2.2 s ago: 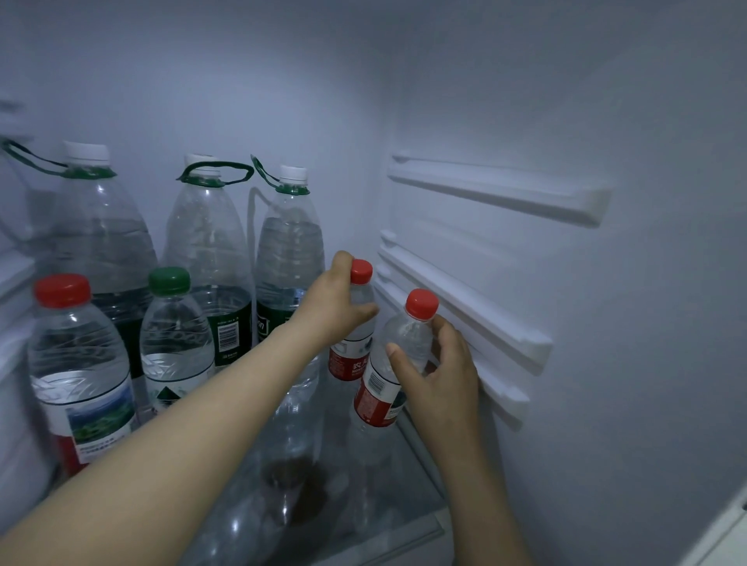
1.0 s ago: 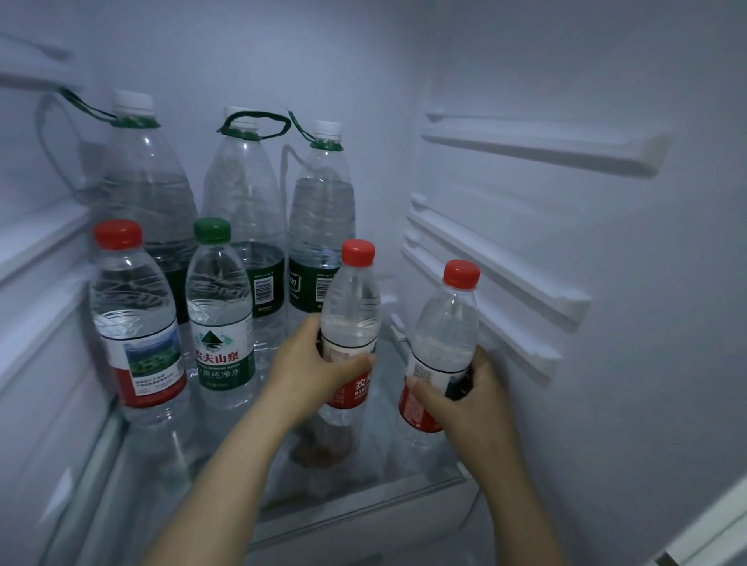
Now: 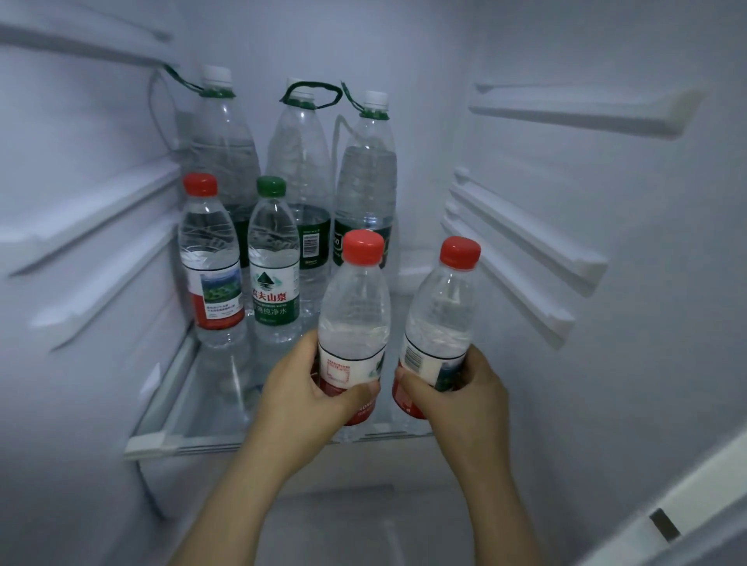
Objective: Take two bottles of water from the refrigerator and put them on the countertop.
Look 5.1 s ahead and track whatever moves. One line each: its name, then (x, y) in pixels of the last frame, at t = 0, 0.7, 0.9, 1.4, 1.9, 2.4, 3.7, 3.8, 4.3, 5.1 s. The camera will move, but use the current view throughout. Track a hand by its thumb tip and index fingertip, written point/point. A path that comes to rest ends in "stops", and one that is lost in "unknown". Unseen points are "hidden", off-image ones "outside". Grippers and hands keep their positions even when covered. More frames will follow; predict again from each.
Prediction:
red-capped water bottle: (354, 336) (281, 542) outside hidden hidden hidden hidden hidden hidden hidden
red-capped water bottle: (437, 335) outside outside hidden hidden hidden hidden hidden hidden hidden
left hand: (377, 389)/(355, 336) outside outside unknown
right hand: (400, 381)/(426, 354) outside outside unknown

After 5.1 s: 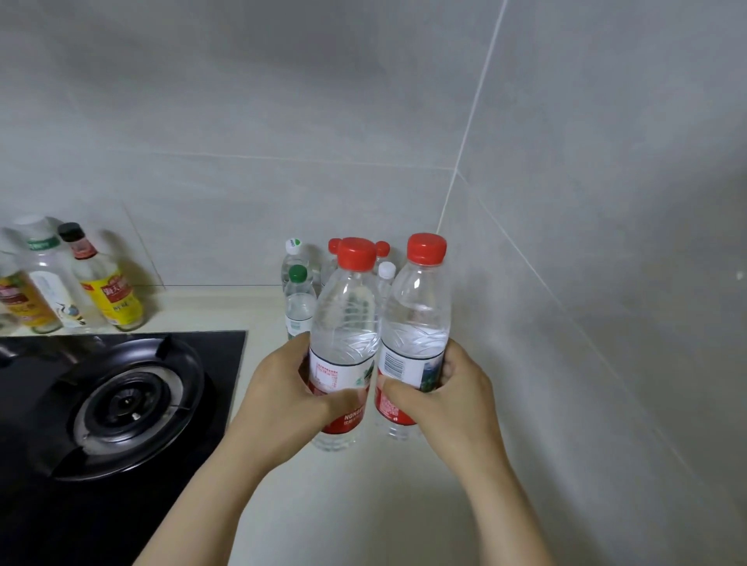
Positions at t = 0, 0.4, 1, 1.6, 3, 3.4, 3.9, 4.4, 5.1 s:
red-capped water bottle: (345, 344) (376, 310) (367, 327) (357, 361) (367, 338) (380, 332) (384, 332) (387, 332) (390, 329)
red-capped water bottle: (413, 336) (432, 306) (412, 325) (428, 342) (428, 338) stops
left hand: (357, 396)/(348, 355) (385, 355)/(377, 320) (373, 360)/(359, 343) (364, 388)/(346, 372) (378, 367)/(358, 351) (393, 352)/(372, 335) (391, 353)/(375, 335) (397, 348)/(378, 332) (392, 352)/(366, 334)
right hand: (384, 387)/(402, 346) (410, 347)/(423, 315) (392, 360)/(410, 338) (404, 368)/(424, 358) (404, 353)/(429, 340) (402, 352)/(430, 338) (403, 352)/(430, 338) (402, 351)/(430, 337) (416, 355)/(435, 339)

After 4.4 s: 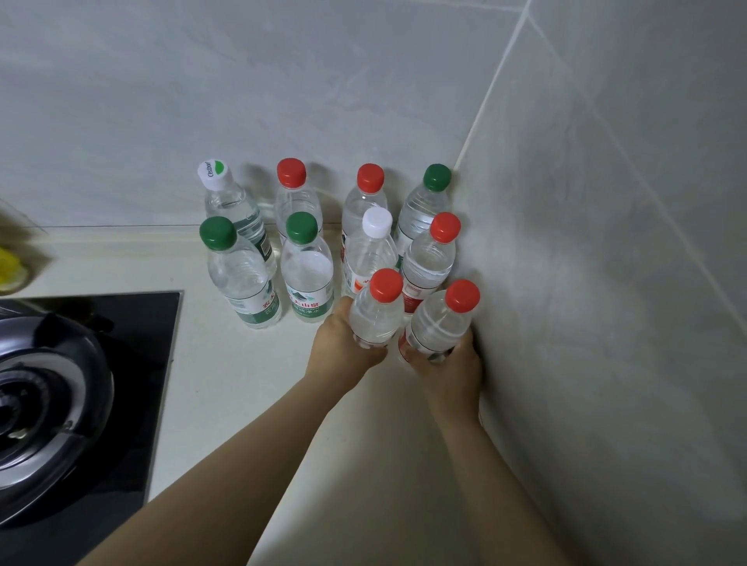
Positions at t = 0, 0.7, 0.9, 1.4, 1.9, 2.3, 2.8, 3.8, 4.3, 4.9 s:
left hand: (390, 336)/(364, 308) (381, 354)/(344, 318) (351, 387)/(340, 342) (230, 440)/(233, 369) outside unknown
right hand: (398, 340)/(440, 317) (417, 359)/(447, 331) (431, 392)/(436, 375) (334, 434)/(329, 409) (53, 562)/(33, 500) unknown

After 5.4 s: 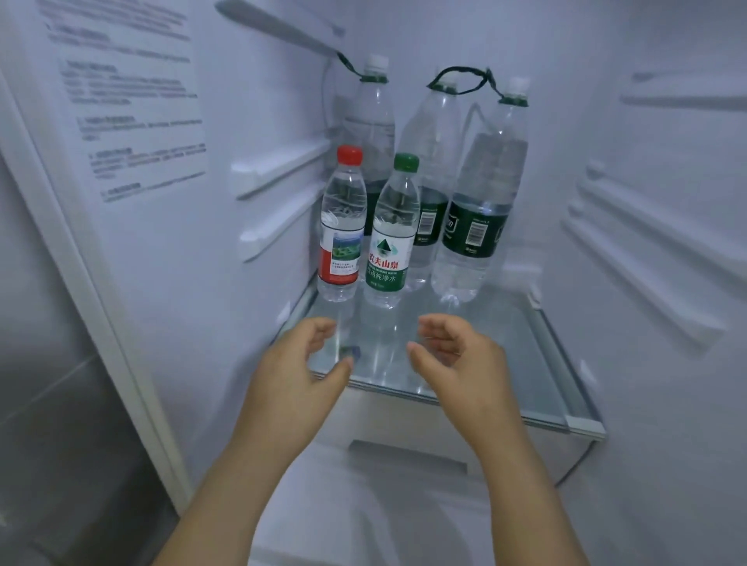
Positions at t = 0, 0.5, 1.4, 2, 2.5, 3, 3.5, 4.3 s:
red-capped water bottle with landscape label: (342, 225) (342, 225) (348, 227) (352, 241) (359, 256) (358, 268) (348, 311) outside
green-capped water bottle: (392, 231) (392, 231) (392, 231) (401, 247) (412, 265) (424, 276) (457, 317) outside
left hand: (351, 358)/(339, 326) (353, 283)/(331, 253) (363, 271)/(341, 255) (364, 295)/(348, 263) (377, 295)/(362, 260) (370, 306)/(363, 266) (361, 362)/(359, 316) outside
right hand: (409, 347)/(416, 320) (399, 298)/(416, 277) (377, 282)/(398, 258) (378, 309)/(395, 280) (394, 304)/(409, 265) (396, 322)/(421, 286) (415, 371)/(439, 326) outside

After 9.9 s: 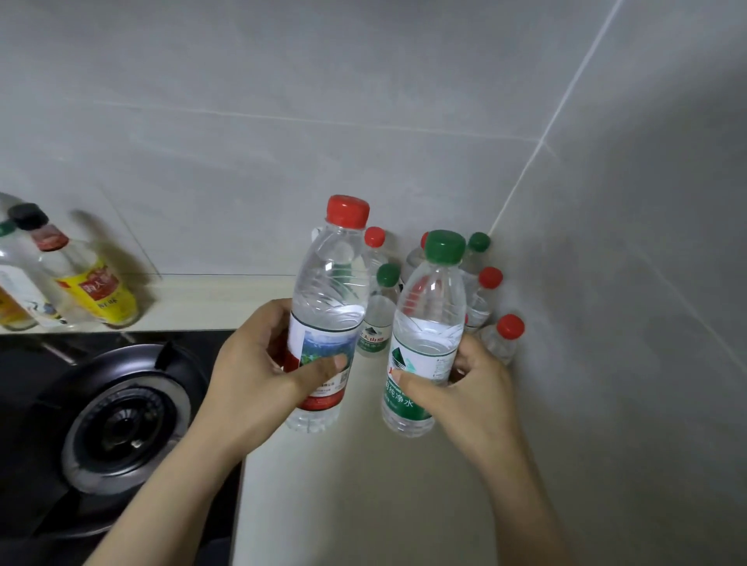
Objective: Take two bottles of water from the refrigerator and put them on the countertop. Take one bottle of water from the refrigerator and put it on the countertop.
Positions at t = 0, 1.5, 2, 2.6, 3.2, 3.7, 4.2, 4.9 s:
red-capped water bottle with landscape label: (328, 315) (300, 346) (316, 341) (330, 350) (334, 351) stops
green-capped water bottle: (425, 334) (384, 342) (384, 344) (385, 346) (385, 348) (385, 353) (385, 353) hidden
left hand: (342, 364)/(325, 316) (320, 379)/(292, 352) (340, 364)/(314, 335) (351, 372)/(324, 347) (350, 374)/(325, 351) (317, 408)/(312, 358) (190, 483)/(206, 398) unknown
right hand: (397, 384)/(417, 342) (358, 361)/(390, 339) (357, 362)/(392, 338) (355, 364)/(394, 338) (367, 380)/(392, 355) (381, 412)/(385, 376) (268, 458)/(264, 384) unknown

